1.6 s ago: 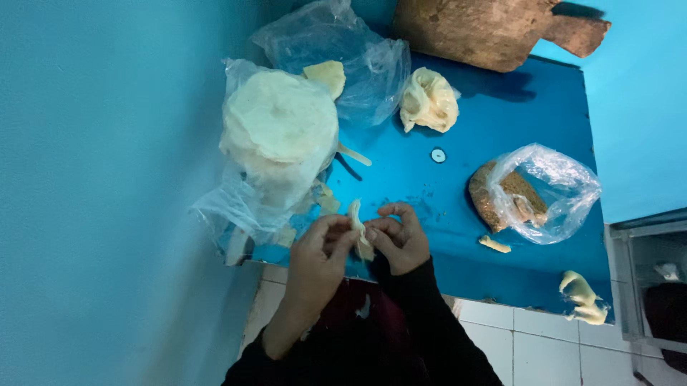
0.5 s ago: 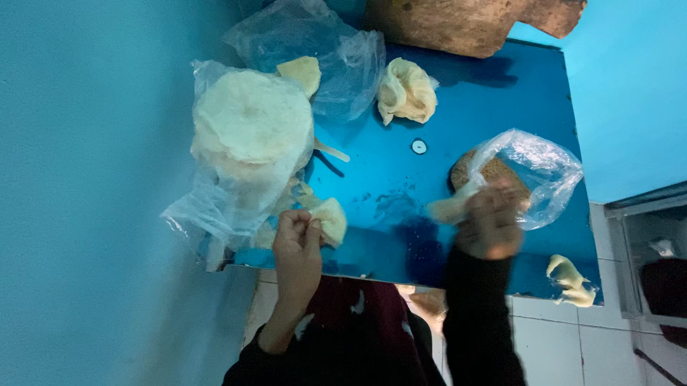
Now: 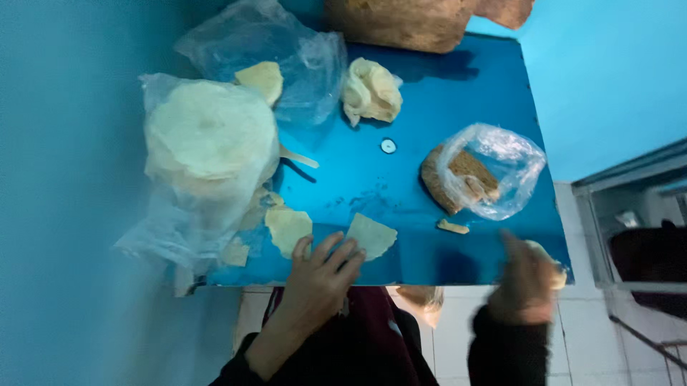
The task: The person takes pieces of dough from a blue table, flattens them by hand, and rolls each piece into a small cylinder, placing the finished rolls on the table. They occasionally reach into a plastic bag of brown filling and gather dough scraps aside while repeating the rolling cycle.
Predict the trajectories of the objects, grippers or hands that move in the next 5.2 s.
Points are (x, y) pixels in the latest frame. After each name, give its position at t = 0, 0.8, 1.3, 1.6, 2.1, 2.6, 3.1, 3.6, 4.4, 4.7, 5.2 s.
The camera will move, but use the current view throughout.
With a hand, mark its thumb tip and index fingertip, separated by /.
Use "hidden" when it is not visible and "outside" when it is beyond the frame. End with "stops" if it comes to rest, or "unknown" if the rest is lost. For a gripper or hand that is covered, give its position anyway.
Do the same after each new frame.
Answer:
thin dough wrapper piece: (370, 236) (363, 246) (365, 245) (358, 244) (364, 245) (363, 248) (363, 249) (363, 249) (354, 245) (362, 246) (362, 242)
left hand: (354, 268)/(359, 252) (355, 284)/(356, 266) (353, 279)/(355, 263) (350, 279)/(354, 263) (351, 280)/(354, 263) (348, 286)/(353, 268) (347, 287)/(353, 269) (348, 285)/(349, 265) (338, 256)/(325, 255) (342, 253)/(332, 254) (348, 274)/(355, 253)
right hand: (498, 253)/(490, 239) (377, 241)/(362, 226) (385, 227)/(382, 224) (361, 227)/(351, 221) (380, 232)/(368, 229) (410, 226)/(400, 219) (463, 207)/(493, 168) (464, 178)/(476, 151) (371, 251)/(366, 227) (388, 251)/(386, 215) (387, 256)/(382, 215)

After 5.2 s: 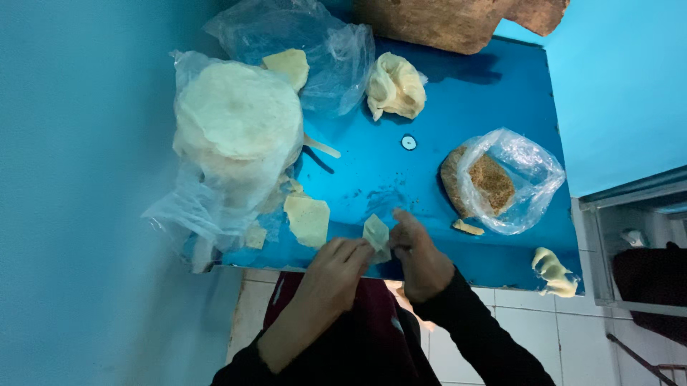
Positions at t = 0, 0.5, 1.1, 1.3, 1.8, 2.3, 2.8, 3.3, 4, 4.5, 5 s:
thin dough wrapper piece: (377, 238) (374, 233) (374, 230) (374, 229) (372, 232) (392, 226) (452, 236) stops
thin dough wrapper piece: (307, 220) (307, 220) (307, 220) (307, 220) (307, 220) (312, 219) (304, 212) (322, 213) (389, 233) stops
thin dough wrapper piece: hidden hidden hidden hidden hidden hidden hidden (301, 205) (321, 220) stops
left hand: (362, 269)/(370, 248) (359, 247)/(365, 239) (365, 234)/(359, 233) (359, 242)/(359, 238) (358, 254)/(360, 238) (305, 236)/(305, 216) (292, 242)/(294, 225) (297, 244)/(305, 224) (362, 269)/(370, 251) (363, 277)/(370, 254) (363, 279)/(371, 255)
right hand: (400, 254)/(400, 213) (383, 242)/(381, 198) (387, 233)/(389, 188) (385, 240)/(386, 208) (391, 242)/(388, 210) (402, 232)/(413, 202) (320, 247)/(328, 206) (350, 204)/(358, 176) (412, 234)/(388, 211) (407, 220)/(402, 207) (482, 198)/(494, 174)

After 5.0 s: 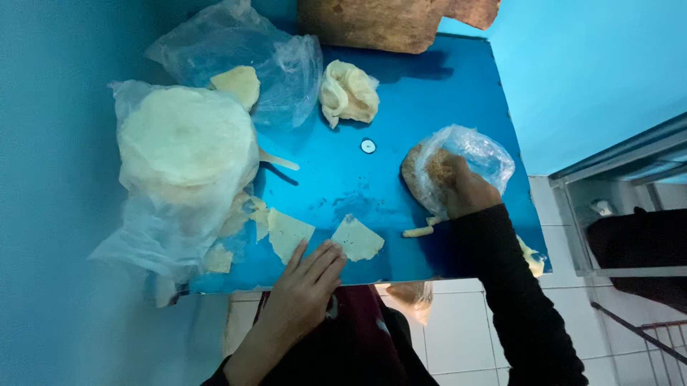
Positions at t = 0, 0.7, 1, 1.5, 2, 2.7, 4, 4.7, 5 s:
thin dough wrapper piece: (357, 239) (357, 239) (348, 236) (355, 236) (354, 234) (350, 226) (345, 210) (450, 232) (450, 231)
thin dough wrapper piece: (288, 233) (288, 233) (288, 233) (288, 233) (288, 233) (288, 233) (288, 233) (297, 227) (341, 230)
left hand: (337, 283)/(342, 258) (337, 277)/(337, 253) (337, 253)/(325, 249) (342, 250)/(332, 247) (341, 261)/(350, 246) (342, 247)/(344, 240) (351, 233)/(333, 191) (293, 218)/(289, 215) (338, 223)/(336, 212)
right hand: (445, 189)/(454, 164) (450, 164)/(468, 142) (361, 235)/(368, 208) (377, 244)/(382, 204) (376, 248)/(372, 208) (365, 244)/(361, 214) (372, 239)/(355, 193) (462, 238)/(463, 216) (360, 236)/(389, 187)

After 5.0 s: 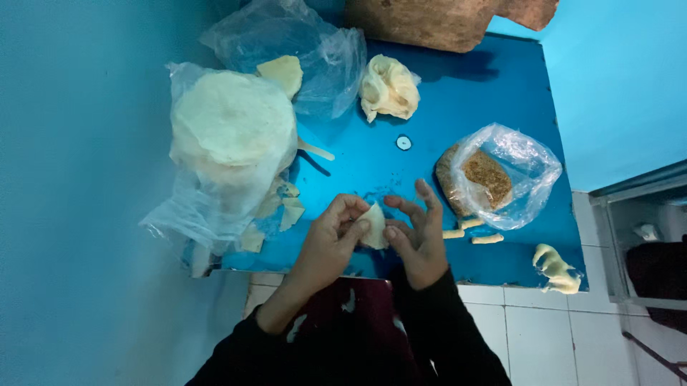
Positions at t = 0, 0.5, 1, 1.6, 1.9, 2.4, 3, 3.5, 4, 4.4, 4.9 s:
thin dough wrapper piece: (372, 226) (372, 235) (379, 238) (380, 245) (376, 249) (371, 248) (382, 247) (380, 241) (379, 236) (379, 235) (377, 231)
left hand: (369, 219)/(368, 208) (364, 268)/(365, 239) (377, 283)/(374, 251) (387, 294)/(389, 263) (350, 263)/(340, 254) (351, 255)/(339, 256) (357, 268)/(363, 253) (369, 258)/(369, 256) (370, 255)/(372, 248) (368, 240)/(369, 245) (362, 240)/(360, 243)
right hand: (389, 235)/(424, 187) (413, 233)/(386, 212) (402, 227)/(389, 203) (494, 190)/(500, 163) (450, 205)/(461, 178) (401, 258)/(389, 230) (408, 256)/(410, 215) (392, 273)/(388, 234) (391, 253)/(390, 218) (389, 244)/(388, 200) (389, 239)/(388, 209)

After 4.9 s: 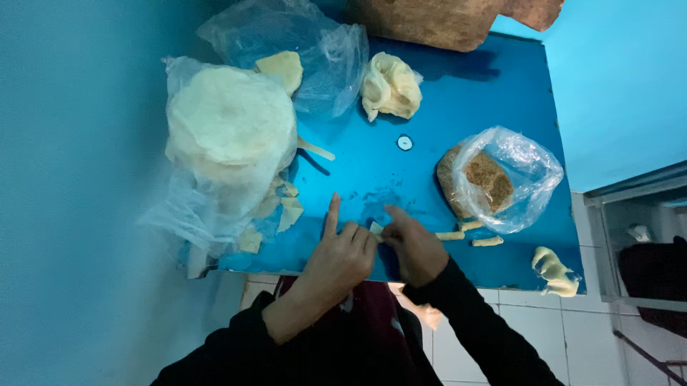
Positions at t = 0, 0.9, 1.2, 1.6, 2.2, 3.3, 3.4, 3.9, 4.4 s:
thin dough wrapper piece: (377, 232) (461, 226) (462, 224) stops
stack of cut dough wrappers: (281, 70) (281, 70) (281, 70) (271, 63) outside outside outside (347, 192) (340, 242)
empty clear plastic bag: (295, 51) (295, 51) (295, 51) (295, 51) (279, 12) outside outside (297, 42) (297, 42)
left hand: (361, 240)/(359, 243) (413, 268)/(418, 233) (438, 281)/(449, 256) (322, 208)/(319, 183) (309, 153)/(283, 111) outside outside (324, 207)/(343, 177) (320, 251)/(332, 224)
right hand: (388, 240)/(388, 209) (475, 237)/(480, 205) (403, 141)/(407, 94) (270, 82)/outside outside outside outside (365, 214)/(408, 148) (358, 257)/(378, 211)

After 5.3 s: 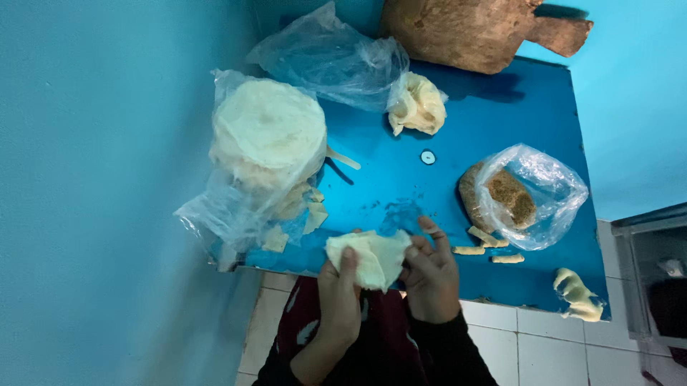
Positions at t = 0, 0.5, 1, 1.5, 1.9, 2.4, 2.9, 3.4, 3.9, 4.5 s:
stack of cut dough wrappers: (361, 258) (308, 234) stops
left hand: (348, 251)/(358, 238) (342, 265)/(317, 240) (380, 284)/(387, 270) (384, 293)/(393, 272) (389, 297)/(395, 274) (381, 267)/(369, 261) (384, 266)/(371, 265) (395, 277)/(390, 260) (381, 277)/(390, 262) (385, 266)/(391, 255)
right hand: (412, 249)/(422, 219) (413, 258)/(411, 220) (434, 252)/(401, 232) (419, 241)/(418, 226) (520, 206)/(515, 192) (515, 196)/(535, 179) (402, 269)/(400, 243) (432, 267)/(435, 231) (417, 281)/(414, 235) (413, 266)/(407, 233)

